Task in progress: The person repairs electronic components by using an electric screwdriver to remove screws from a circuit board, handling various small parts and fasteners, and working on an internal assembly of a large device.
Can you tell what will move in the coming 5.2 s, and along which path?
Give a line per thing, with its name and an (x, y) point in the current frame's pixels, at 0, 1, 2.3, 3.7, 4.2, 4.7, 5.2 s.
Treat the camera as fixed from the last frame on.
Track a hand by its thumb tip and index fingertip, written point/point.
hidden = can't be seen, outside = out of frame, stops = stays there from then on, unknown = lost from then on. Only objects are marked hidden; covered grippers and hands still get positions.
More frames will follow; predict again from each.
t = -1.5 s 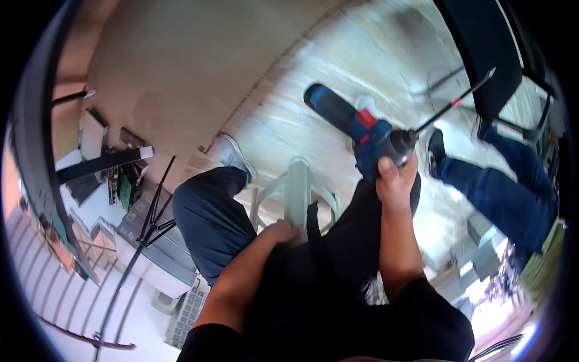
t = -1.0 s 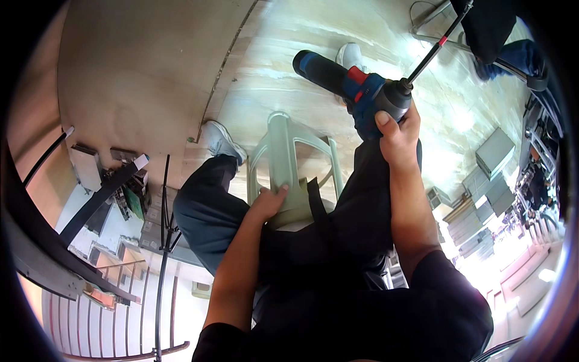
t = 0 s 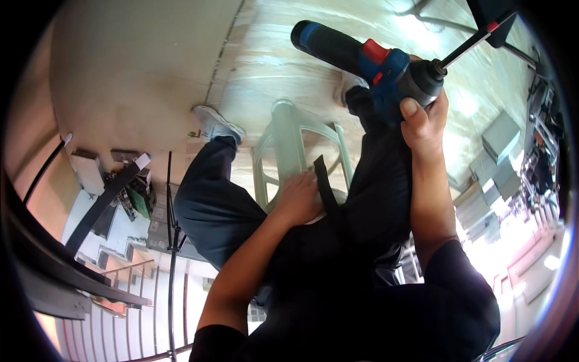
blue cordless electric screwdriver: (382, 72) (417, 72) (358, 80) (269, 179) (240, 134) (246, 143) (261, 127)
pale green plastic stool: (297, 172) (288, 173) (287, 156) (303, 201) (279, 191) stops
left hand: (325, 203)/(322, 178) (284, 198)/(267, 154) (313, 190)/(290, 158) (260, 228)/(252, 219) (192, 205)/(180, 200) (194, 200)/(184, 196) (196, 197)/(185, 193)
right hand: (408, 102)/(402, 62) (447, 115)/(435, 65) (382, 112)/(385, 63) (282, 221)/(293, 153) (250, 172)/(260, 102) (266, 177)/(268, 111) (285, 163)/(289, 100)

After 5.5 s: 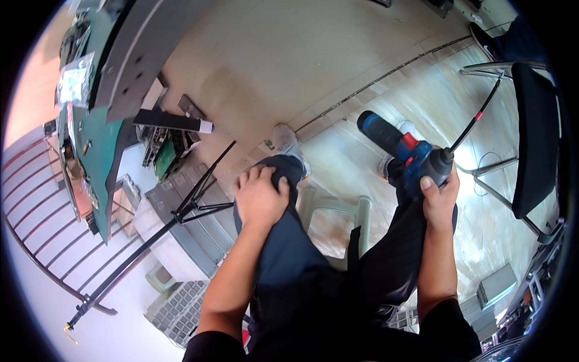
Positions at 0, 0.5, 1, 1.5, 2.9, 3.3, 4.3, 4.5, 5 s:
blue cordless electric screwdriver: (412, 154) (408, 170) (398, 248) (388, 277) (235, 274) (222, 272) (233, 255) (230, 274) (283, 303)
pale green plastic stool: (335, 231) (335, 231) (312, 231) (296, 232) (299, 234) (296, 235) (296, 234) (301, 232) (294, 235)
left hand: (281, 181)/(270, 171) (271, 183)/(264, 174) (255, 180)/(255, 171) (291, 251)/(295, 250) (294, 256)/(301, 255) (295, 255)/(301, 255) (296, 247)/(300, 249) (300, 245)/(306, 248) (290, 250)/(295, 254)
right hand: (424, 177)/(429, 148) (416, 195)/(430, 167) (399, 296)/(436, 238) (381, 328)/(427, 266) (234, 329)/(235, 271) (223, 329)/(215, 272) (236, 312)/(230, 251) (232, 324)/(230, 268) (284, 351)/(305, 299)

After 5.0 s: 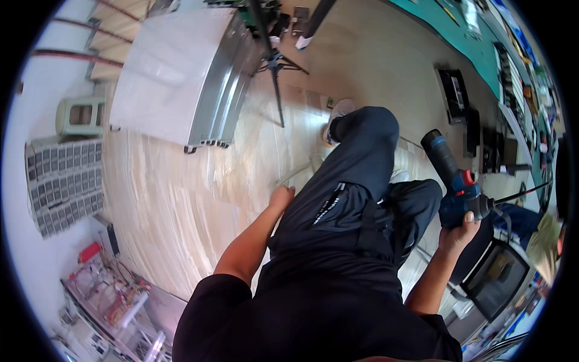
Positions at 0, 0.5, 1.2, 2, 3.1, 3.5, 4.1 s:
blue cordless electric screwdriver: (459, 190) (468, 210) (475, 219) (479, 210) (492, 201) stops
pale green plastic stool: (299, 177) hidden hidden hidden (432, 187) stops
clear plastic bag with white label: hidden (472, 16) (472, 16) (472, 16) outside (468, 10) (463, 22)
left hand: (294, 187)/(287, 194) (365, 112)/(358, 109) outside outside outside (469, 3)/(465, 4) (462, 24)/(458, 21)
right hand: (471, 214)/(472, 190) (471, 231)/(470, 213) (472, 239)/(468, 225) (477, 232)/(472, 218) (489, 221)/(481, 207) (494, 225)/(486, 207) (491, 226)/(481, 208)

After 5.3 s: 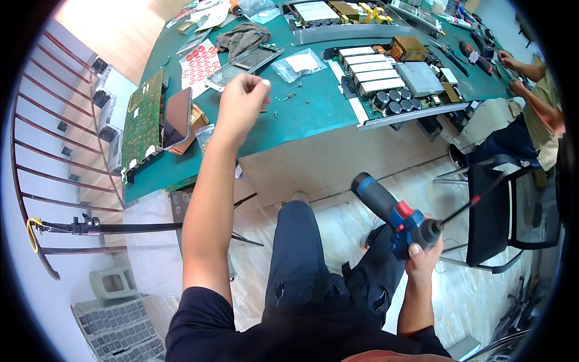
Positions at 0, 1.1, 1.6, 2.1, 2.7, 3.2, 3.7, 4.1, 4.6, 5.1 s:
blue cordless electric screwdriver: (404, 223) (302, 75) (299, 79) (302, 81) (305, 88) stops
small metal screw: hidden hidden hidden hidden (235, 194) (260, 215) (276, 240) (294, 248) (302, 252) (303, 254)
left hand: (269, 83)/(264, 86) (217, 177)/(221, 177) (231, 179)/(234, 179) (244, 188)/(247, 188) (229, 197)/(231, 190) (259, 223)/(254, 215) (265, 231)/(270, 230) (282, 241)/(290, 235) (290, 248)/(300, 248) (291, 250)/(299, 251)
right hand: (415, 247)/(420, 214) (298, 102)/(306, 71) (306, 109)/(295, 80) (313, 113)/(300, 83) (276, 164)/(265, 139) (261, 218)/(266, 213) (282, 246)/(281, 238) (301, 249)/(299, 245) (305, 257)/(306, 252) (308, 256)/(307, 250)

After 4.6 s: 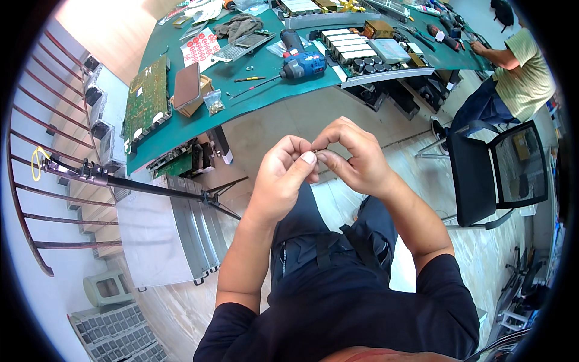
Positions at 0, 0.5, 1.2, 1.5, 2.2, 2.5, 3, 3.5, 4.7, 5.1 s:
pale green plastic stool: hidden hidden hidden hidden hidden hidden hidden (324, 225) (324, 225) (312, 281)
small metal screw: (316, 152) (316, 157) (316, 161) (320, 161) (325, 162) (325, 163) hidden hidden hidden hidden
left hand: (307, 146)/(313, 154) (307, 149)/(312, 158) (309, 157)/(312, 159) (316, 158)/(318, 168) (319, 155)/(321, 166) (321, 159)/(321, 163) (313, 131)/(320, 144) outside (335, 166)/(339, 174) (289, 189)/(287, 197)
right hand: (319, 157)/(319, 147) (319, 162)/(319, 151) (319, 167)/(321, 157) (323, 166)/(325, 156) (327, 168)/(332, 158) (327, 169)/(332, 160) (349, 158)/(352, 150) (369, 177)/(367, 177) (344, 177)/(342, 169) (303, 265)/(306, 256)

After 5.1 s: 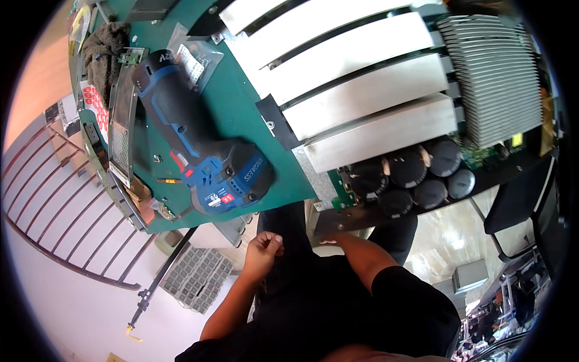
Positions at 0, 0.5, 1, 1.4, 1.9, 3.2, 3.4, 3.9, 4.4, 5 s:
blue cordless electric screwdriver: (206, 158) (206, 158) (206, 158) (206, 158) (177, 167) (124, 175) stops
pale green plastic stool: (326, 246) (320, 231) hidden hidden hidden hidden hidden hidden hidden hidden
smartphone: (127, 201) (127, 201) (127, 201) (127, 201) (127, 201) (87, 193) (85, 152) (92, 162) (93, 172) (93, 172)
left hand: (279, 235)/(279, 240) (283, 231)/(282, 234) (265, 229)/(266, 225) (262, 252)/(264, 248) (241, 245)/(244, 241) (136, 221)/(138, 217) (138, 215)/(141, 209) (141, 212)/(142, 207) (136, 219)/(135, 207) (136, 216)/(138, 211)
right hand: (318, 235)/(323, 220) (312, 221)/(317, 212) (337, 176)/(340, 168) (280, 229)/(258, 219) (224, 204)/(181, 194) (98, 190)/(111, 191) (93, 147)/(101, 147) (107, 161)/(112, 151) (148, 207)/(138, 206) (144, 196)/(144, 189)

